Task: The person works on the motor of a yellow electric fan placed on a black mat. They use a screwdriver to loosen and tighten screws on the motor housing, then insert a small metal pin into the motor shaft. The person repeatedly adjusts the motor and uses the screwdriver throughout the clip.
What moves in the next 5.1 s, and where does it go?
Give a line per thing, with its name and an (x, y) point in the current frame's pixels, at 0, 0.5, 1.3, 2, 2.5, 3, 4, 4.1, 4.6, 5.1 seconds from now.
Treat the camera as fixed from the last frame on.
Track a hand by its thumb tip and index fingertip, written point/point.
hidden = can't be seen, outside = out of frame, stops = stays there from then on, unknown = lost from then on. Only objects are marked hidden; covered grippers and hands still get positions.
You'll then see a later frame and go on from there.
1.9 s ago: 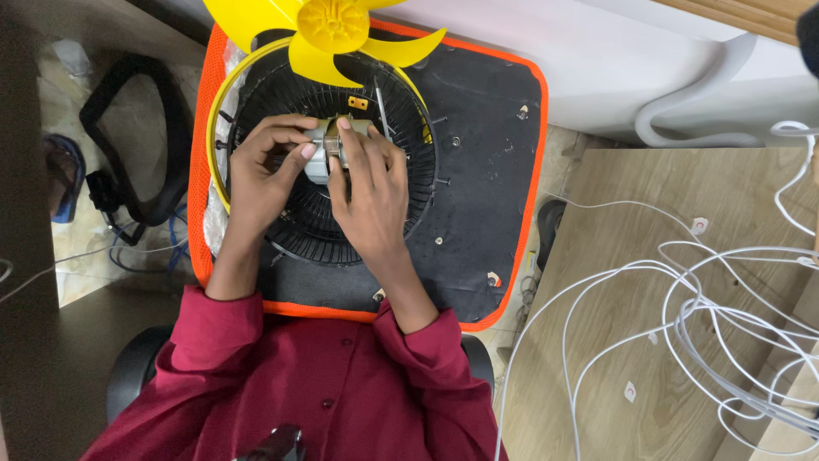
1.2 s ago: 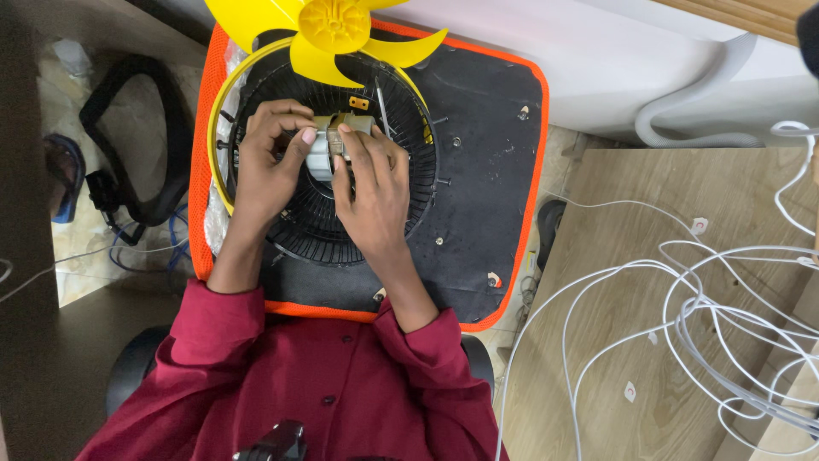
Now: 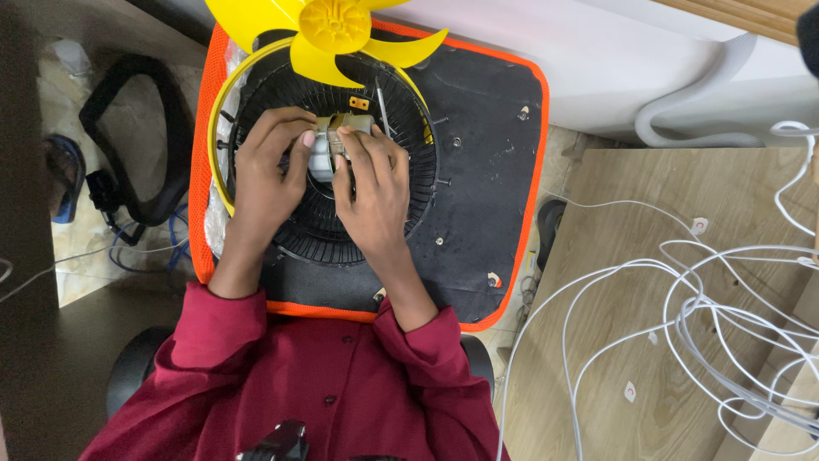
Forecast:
left hand: (310, 132)/(312, 128) (313, 134)/(309, 115) (318, 138)/(313, 123) (316, 134)/(315, 124) (305, 153)/(301, 144) (299, 143)/(305, 139) (300, 154)/(308, 137) (300, 153)/(307, 133) (321, 174)/(316, 149) (335, 183)/(336, 158)
right hand: (340, 160)/(343, 130) (339, 160)/(343, 130) (340, 160)/(343, 130) (338, 160)/(343, 130) (308, 186)/(328, 118) (306, 178)/(315, 113) (320, 171)/(321, 155) (322, 178)/(319, 158) (343, 161)/(336, 145) (342, 142)/(328, 127)

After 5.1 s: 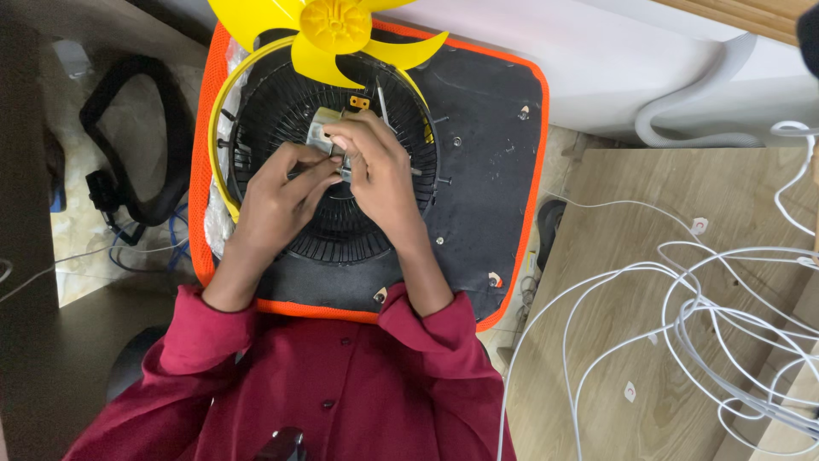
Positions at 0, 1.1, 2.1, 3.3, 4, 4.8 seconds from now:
silver metal fan motor: (331, 138) (343, 119) (337, 127) stops
left hand: (336, 183)/(337, 158) (336, 146)/(334, 126) (333, 166)/(332, 146) (331, 156)/(322, 133) stops
right hand: (343, 142)/(330, 127) (354, 153)/(356, 137) (351, 170)/(342, 146) (345, 169)/(339, 151) (341, 163)/(344, 146) (358, 174)/(349, 147)

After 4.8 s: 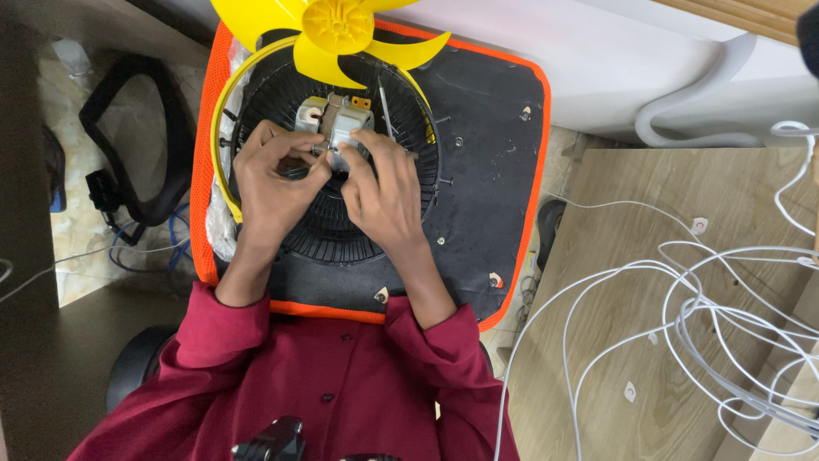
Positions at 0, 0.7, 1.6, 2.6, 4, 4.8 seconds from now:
silver metal fan motor: (334, 125) (332, 133) (331, 157) (331, 155) (323, 153) (323, 154)
red and black screwdriver: (388, 122) (388, 122) (388, 122) (403, 132) (433, 119) (452, 143)
left hand: (328, 158)/(318, 137) (327, 162)/(321, 142) (293, 144)/(293, 133) (325, 165)/(307, 123) (313, 164)/(302, 130) (317, 164)/(304, 130)
right hand: (356, 172)/(347, 145) (369, 160)/(362, 117) (363, 147)/(370, 128) (391, 149)/(403, 116) (445, 121)/(488, 100) (480, 142)/(519, 132)

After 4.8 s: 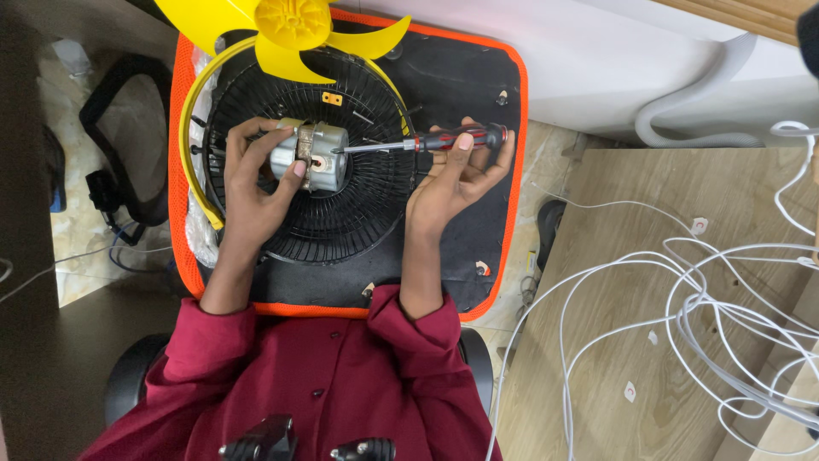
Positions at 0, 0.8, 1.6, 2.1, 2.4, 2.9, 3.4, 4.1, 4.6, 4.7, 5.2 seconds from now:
red and black screwdriver: (425, 142) (410, 132) (407, 123) (407, 125) stops
right hand: (465, 141)/(506, 131) (451, 136)/(494, 123) (430, 138)/(487, 120) (433, 138)/(492, 116) (432, 140)/(492, 120) (434, 137)/(498, 121) (439, 140)/(501, 121) (438, 140)/(501, 123) (437, 146)/(497, 126) (439, 143)/(497, 125) (445, 146)/(499, 123)

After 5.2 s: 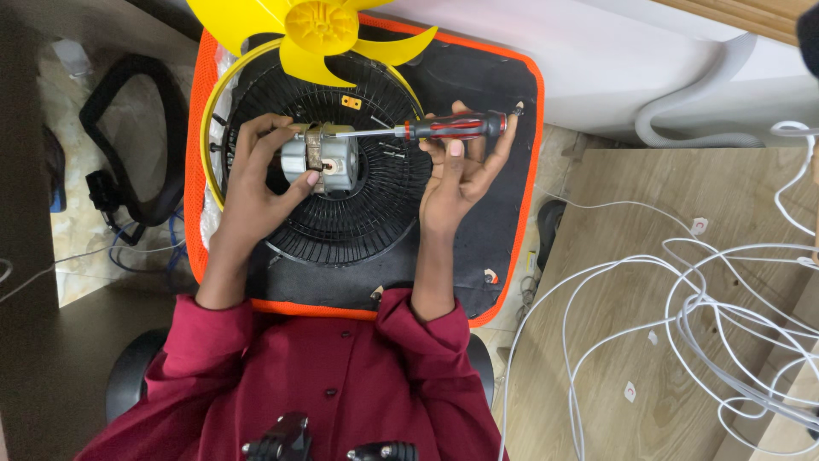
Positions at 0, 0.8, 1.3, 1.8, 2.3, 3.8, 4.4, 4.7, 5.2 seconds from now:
right hand: (453, 145)/(507, 122) (451, 139)/(508, 117) (441, 137)/(507, 122) (436, 144)/(505, 120) (436, 142)/(505, 123) (443, 139)/(499, 113) stops

